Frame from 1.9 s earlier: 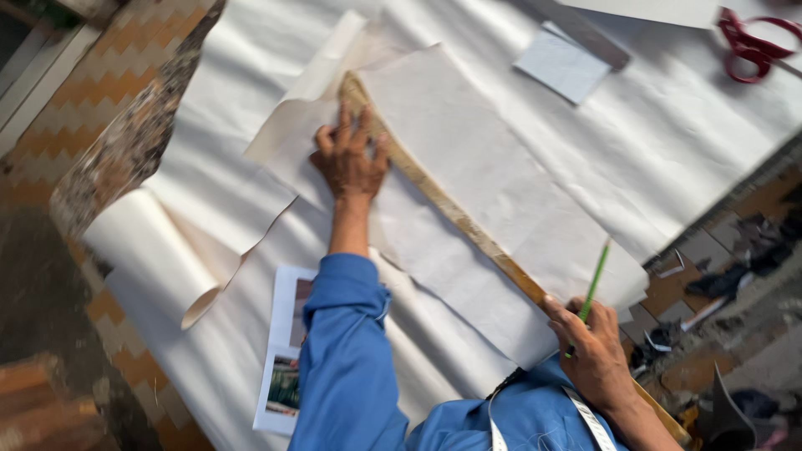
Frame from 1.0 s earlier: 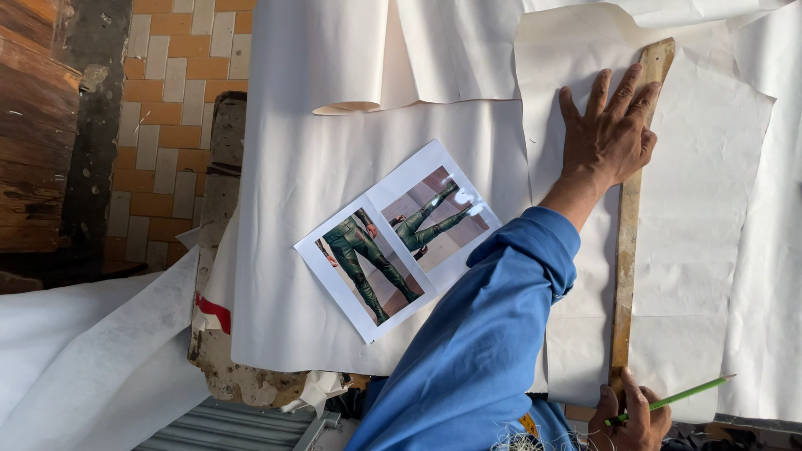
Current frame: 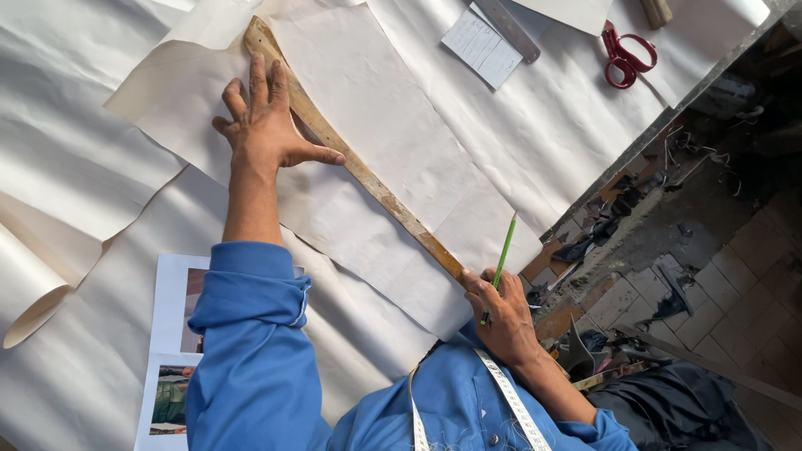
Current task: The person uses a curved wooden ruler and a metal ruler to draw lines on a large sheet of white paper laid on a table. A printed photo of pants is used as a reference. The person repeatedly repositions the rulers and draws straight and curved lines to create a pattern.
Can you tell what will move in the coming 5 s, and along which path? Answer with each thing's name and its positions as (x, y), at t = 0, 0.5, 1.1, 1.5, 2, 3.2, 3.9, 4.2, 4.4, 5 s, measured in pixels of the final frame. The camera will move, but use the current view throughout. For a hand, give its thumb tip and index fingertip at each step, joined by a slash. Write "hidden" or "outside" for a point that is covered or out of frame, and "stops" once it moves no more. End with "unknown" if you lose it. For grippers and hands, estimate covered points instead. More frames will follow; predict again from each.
curved wooden ruler: (407, 222) (395, 216) (381, 192) (382, 196) (400, 215) (347, 163) (360, 176) (331, 176) (333, 204) (362, 232)
green pencil: (500, 266) (505, 243) (300, 41) (353, 131) (443, 248) (537, 262) (553, 239) (533, 221) (530, 199) (591, 123)
white paper pants pattern piece: (363, 169) (363, 169) (363, 169) (363, 169) (363, 169) (329, 188) (315, 229) (316, 246) (298, 239) (303, 236)
left hand: (342, 167)/(280, 65) (337, 167)/(272, 61) (334, 163)/(266, 59) (338, 165)/(270, 57) (341, 162)/(276, 58) (437, 326)/(415, 269) (386, 381)/(362, 337) (392, 384)/(362, 341) (401, 377)/(372, 334) (410, 373)/(366, 329)
right hand: (471, 301)/(465, 273) (471, 279)/(480, 246) (303, 40)/(297, 37) (355, 139)/(349, 134) (440, 261)/(435, 246) (507, 287)/(519, 283) (535, 262)/(546, 255) (522, 249)/(525, 242) (520, 243)/(519, 222) (570, 131)/(589, 121)

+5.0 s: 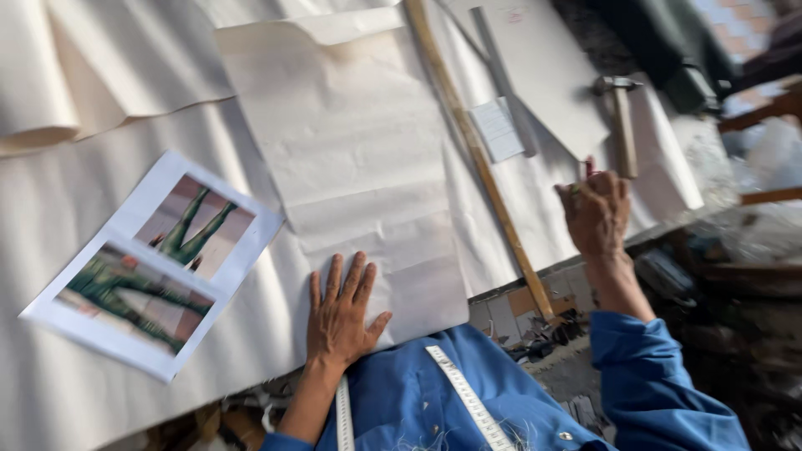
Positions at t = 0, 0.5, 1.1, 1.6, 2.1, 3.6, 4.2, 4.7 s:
curved wooden ruler: (477, 153) (477, 153) (477, 153) (477, 153) (477, 153) (477, 153) (463, 195) (447, 241)
green pencil: (576, 190) (523, 144) (502, 177) (483, 207) (537, 205) (459, 142) (493, 196) hidden
straight metal ruler: (504, 81) (503, 92) (453, 141) (405, 189) (473, 159) (373, 126) (489, 136) (489, 136)
white paper pants pattern piece: (357, 175) (375, 187) (383, 167) (395, 166) (367, 182) (363, 203) (359, 249) (366, 222)
left hand: (389, 314)/(372, 264) (379, 321)/(377, 282) (398, 317)/(389, 277) (401, 324)/(395, 282) (392, 320)/(385, 278) (345, 309)/(339, 300) (365, 301)/(353, 250) (357, 299)/(344, 256)
right hand: (563, 189)/(576, 190) (509, 165)/(527, 154) (496, 180)/(502, 176) (473, 212)/(474, 211) (521, 202)/(518, 202) (448, 149)/(451, 147) (479, 210)/(496, 193) (470, 167)/(458, 169)

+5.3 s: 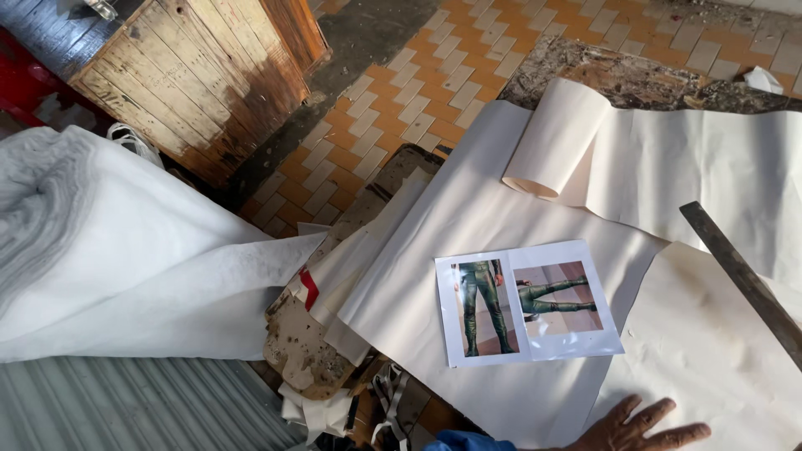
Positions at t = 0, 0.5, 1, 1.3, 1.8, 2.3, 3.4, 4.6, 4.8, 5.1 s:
curved wooden ruler: (771, 307) (782, 385) (689, 335) (662, 312) (631, 267) (691, 290) (699, 304) (607, 265) stops
green pencil: hidden (612, 410) outside outside (720, 439) outside outside outside outside outside
white paper pants pattern piece: (708, 370) (705, 438) (698, 440) (703, 448) outside (689, 436) stops
left hand: outside/(710, 439) outside outside/(651, 443) outside outside (637, 396)/(645, 361) (624, 383)/(637, 349) (607, 322)/(641, 287) stops
right hand: outside/(783, 405) (684, 367)/(660, 349) outside outside (658, 409)/(686, 387) outside/(744, 448) outside outside outside outside

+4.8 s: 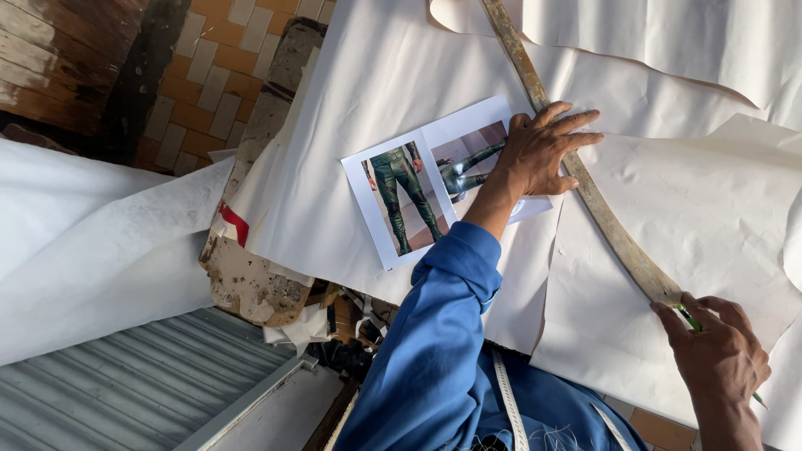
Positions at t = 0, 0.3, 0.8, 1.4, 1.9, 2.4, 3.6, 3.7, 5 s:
curved wooden ruler: (551, 128) (553, 128) (554, 153) (576, 180) (618, 202) (520, 158) (533, 146) stops
green pencil: (718, 352) (719, 359) (712, 361) (685, 342) (680, 345) (676, 347) (661, 331) (663, 333) (667, 335)
left hand: (569, 187)/(597, 139) (571, 192)/(598, 144) (566, 198)/(579, 129) (580, 207)/(591, 132) (611, 222)/(626, 147) (523, 199)/(531, 127) (582, 221)/(556, 169) (586, 226)/(559, 172) (584, 229)/(557, 177)
right hand: (660, 317)/(687, 312) (663, 320)/(689, 316) (656, 322)/(679, 310) (643, 300)/(657, 288) (587, 272)/(600, 262) (631, 312)/(653, 295) (622, 304)/(646, 296) stops

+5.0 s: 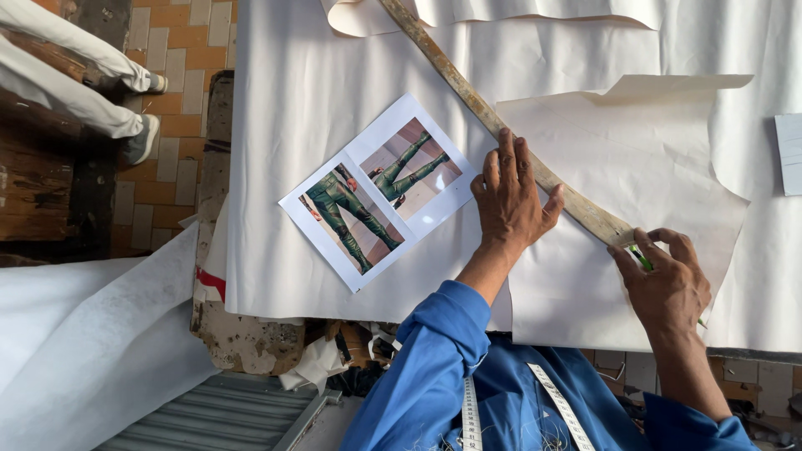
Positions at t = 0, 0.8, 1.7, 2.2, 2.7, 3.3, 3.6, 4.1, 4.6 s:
curved wooden ruler: (491, 120) (468, 124) (478, 121) (466, 124) (513, 112) (521, 123) (509, 112) (491, 110) (491, 103)
green pencil: (660, 279) (694, 434) (674, 276) (665, 283) (692, 273) (697, 285) (699, 284) (692, 276) (693, 280)
left hand: (555, 190)/(516, 143) (551, 183)/(507, 143) (559, 188)/(513, 144) (553, 197)/(508, 151) (590, 188)/(546, 137) (586, 188)/(545, 138) stops
right hand: (614, 257)/(637, 239) outside (621, 247)/(644, 228) (615, 254)/(635, 236) (650, 261)/(674, 246) (645, 255)/(673, 242) (642, 250)/(669, 233) stops

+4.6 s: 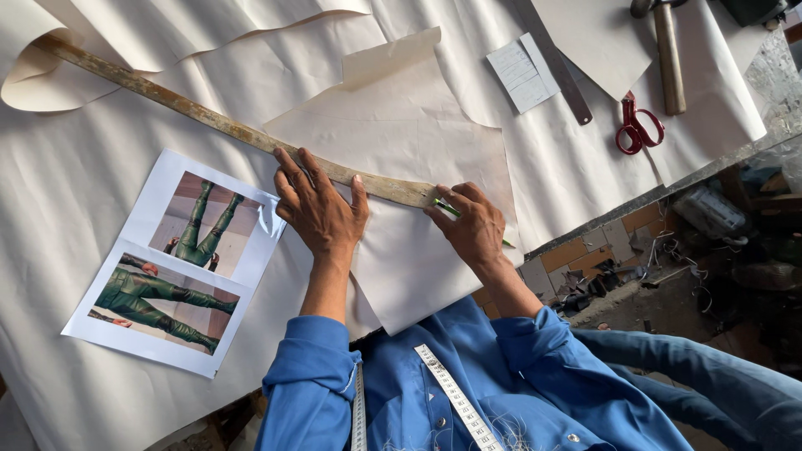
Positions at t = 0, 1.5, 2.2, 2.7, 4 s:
curved wooden ruler: (238, 130) (241, 133) (270, 140) (272, 137) (252, 160)
green pencil: (472, 223) (471, 227) (474, 228) (475, 223) (463, 158)
left hand: (361, 176)/(306, 148) (353, 181)/(297, 151) (360, 186)/(304, 155) (362, 182)/(306, 151) (351, 207)/(290, 178)
right hand: (430, 210)/(441, 187) (426, 214)/(437, 193) (431, 221)/(445, 203) (435, 219)/(449, 201) (492, 131)/(442, 156)

